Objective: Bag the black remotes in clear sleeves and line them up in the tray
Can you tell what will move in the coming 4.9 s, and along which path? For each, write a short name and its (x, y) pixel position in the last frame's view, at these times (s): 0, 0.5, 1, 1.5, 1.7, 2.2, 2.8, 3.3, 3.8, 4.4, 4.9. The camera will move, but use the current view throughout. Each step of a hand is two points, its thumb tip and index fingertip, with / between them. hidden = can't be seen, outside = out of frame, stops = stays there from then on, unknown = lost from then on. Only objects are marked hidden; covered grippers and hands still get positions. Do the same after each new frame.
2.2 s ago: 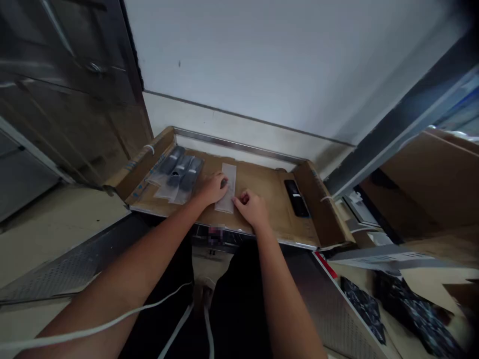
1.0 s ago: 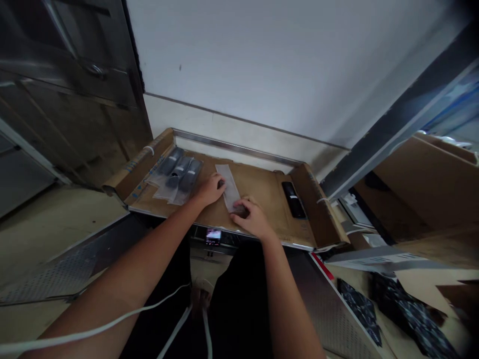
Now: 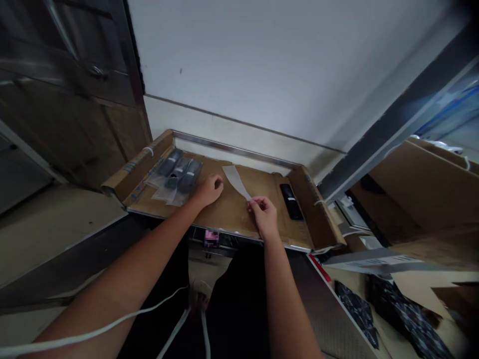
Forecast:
clear plastic sleeve: (237, 182) (235, 184) (236, 185) (233, 187) (232, 198) (230, 194) (253, 189) (270, 192) (264, 191) (291, 200) (291, 200)
left hand: (221, 184)/(223, 183) (221, 185)/(224, 184) (221, 185)/(224, 184) (223, 182)/(228, 178) (227, 187)/(231, 182) (231, 190)/(229, 178) (218, 179)/(221, 176) (217, 181)/(220, 180) stops
right hand: (250, 200)/(252, 200) (248, 202)/(247, 201) (249, 202)/(248, 200) (245, 207)/(241, 207) (245, 214)/(240, 218) (231, 214)/(233, 200) (247, 206)/(261, 198) (262, 209)/(262, 199) (258, 211)/(259, 201) (284, 209)/(292, 202) (277, 204)/(290, 208)

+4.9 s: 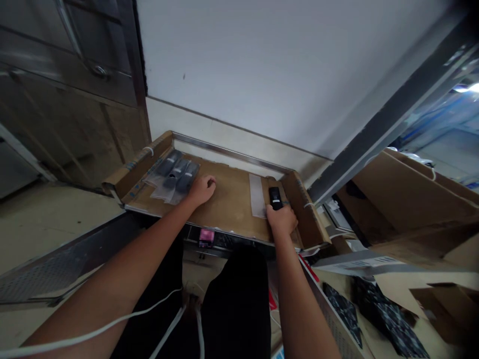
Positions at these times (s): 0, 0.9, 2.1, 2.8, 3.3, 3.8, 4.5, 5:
black remote: (276, 201) (265, 189) (266, 193) (269, 196) stops
black remote: (187, 177) (187, 177) (187, 177) (210, 190) (237, 205) (246, 219) (253, 194) (258, 195)
clear plastic sleeve: (184, 184) (184, 184) (184, 184) (210, 197) (236, 209) (243, 225) (263, 175) (226, 158)
right hand: (270, 206)/(282, 209) (260, 195)/(264, 197) (259, 198)/(266, 198) (232, 210)/(234, 216) (227, 230)/(228, 219) (228, 237)/(232, 238) (237, 202)/(245, 200) (244, 201)/(256, 198)

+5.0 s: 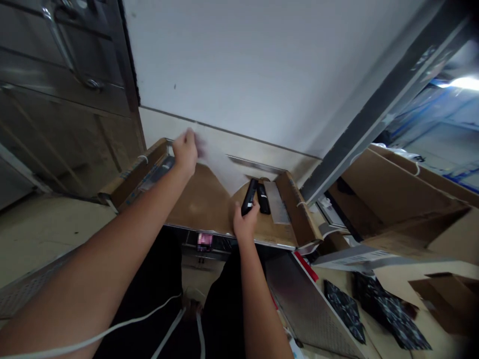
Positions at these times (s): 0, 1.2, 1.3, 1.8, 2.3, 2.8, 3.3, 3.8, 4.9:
clear plastic sleeve: (219, 164) (203, 207) (203, 205) (215, 201) (229, 202) (247, 197) (276, 202) stops
black remote: (172, 179) (172, 179) (172, 179) (172, 179) (172, 179) (172, 179) (172, 179) (172, 179) (230, 195)
clear plastic sleeve: (167, 186) (167, 186) (167, 186) (167, 186) (167, 186) (167, 186) (167, 186) (167, 186) (232, 204)
left hand: (189, 129)/(198, 140) (205, 179)/(206, 185) (203, 177)/(205, 183) (201, 174)/(202, 174) (206, 184)/(210, 183) (206, 182)/(209, 176) (206, 188)/(212, 185) (209, 188)/(213, 186) (236, 185)/(232, 185)
right hand: (239, 203)/(250, 200) (229, 203)/(227, 203) (218, 204)/(220, 207) (227, 207)/(228, 211) (252, 209)/(254, 212) (270, 211)/(277, 213) (283, 218)/(290, 216) (248, 214)/(246, 211) (227, 210)/(228, 210)

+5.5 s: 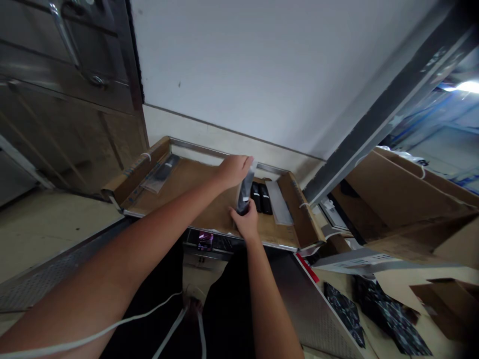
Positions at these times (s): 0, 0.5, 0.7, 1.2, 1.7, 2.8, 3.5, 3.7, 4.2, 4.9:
clear plastic sleeve: (246, 184) (214, 166) (202, 191) (203, 196) (202, 197) (219, 195) (224, 197) (223, 196) (242, 196) (278, 202)
left hand: (254, 158)/(249, 172) (187, 143)/(191, 147) (188, 169)/(191, 169) (194, 170)/(198, 173) (195, 171)/(198, 173) (196, 177)/(201, 173) (200, 182)/(206, 177) (202, 178)/(204, 176) (196, 175)/(199, 172) (197, 176)/(199, 175)
right hand: (230, 208)/(240, 200) (239, 205)/(251, 196) (239, 207)/(250, 196) (242, 197)/(244, 186) (245, 198)/(243, 191) (240, 208)/(241, 211) (246, 211)/(256, 209) (246, 211)/(250, 211) (261, 213)/(264, 212) (278, 218)/(292, 218)

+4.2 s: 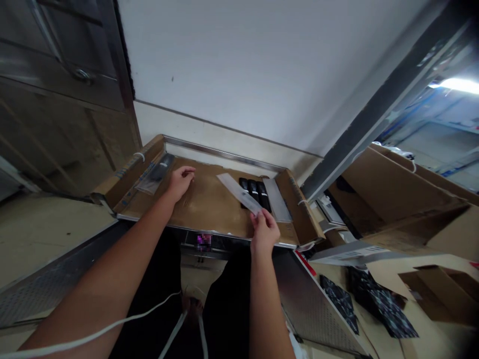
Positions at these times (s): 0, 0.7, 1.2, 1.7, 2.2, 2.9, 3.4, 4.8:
clear plastic sleeve: (241, 194) (277, 199) stops
black remote: (161, 169) (161, 169) (163, 165) (199, 189) (229, 180) (238, 188) (239, 193) (231, 186)
clear plastic sleeve: (156, 175) (156, 175) (154, 173) (192, 194) (227, 191) (236, 195) (247, 178) (195, 183)
left hand: (193, 174)/(196, 171) (194, 175)/(196, 174) (181, 174)/(176, 160) (202, 197)/(194, 192) (236, 185)/(225, 176) (232, 155)/(226, 171) (249, 150)/(244, 162) (173, 167)/(173, 165)
right hand: (261, 212)/(263, 211) (278, 215)/(291, 215) (248, 207)/(247, 217) (245, 207)/(245, 217) (227, 209)/(226, 204) (228, 211)/(234, 207) (228, 206)/(234, 199) (227, 200)/(232, 184)

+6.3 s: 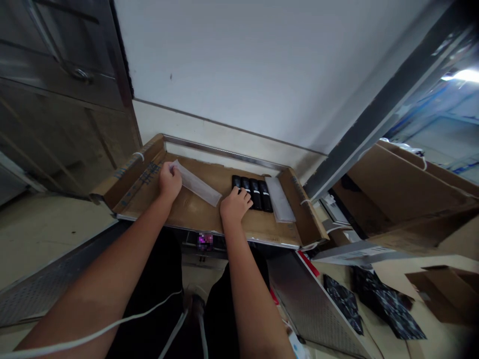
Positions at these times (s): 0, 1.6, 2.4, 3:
right hand: (234, 196)/(234, 190) (219, 191)/(218, 193) (231, 189)/(231, 185) (235, 189)/(233, 186)

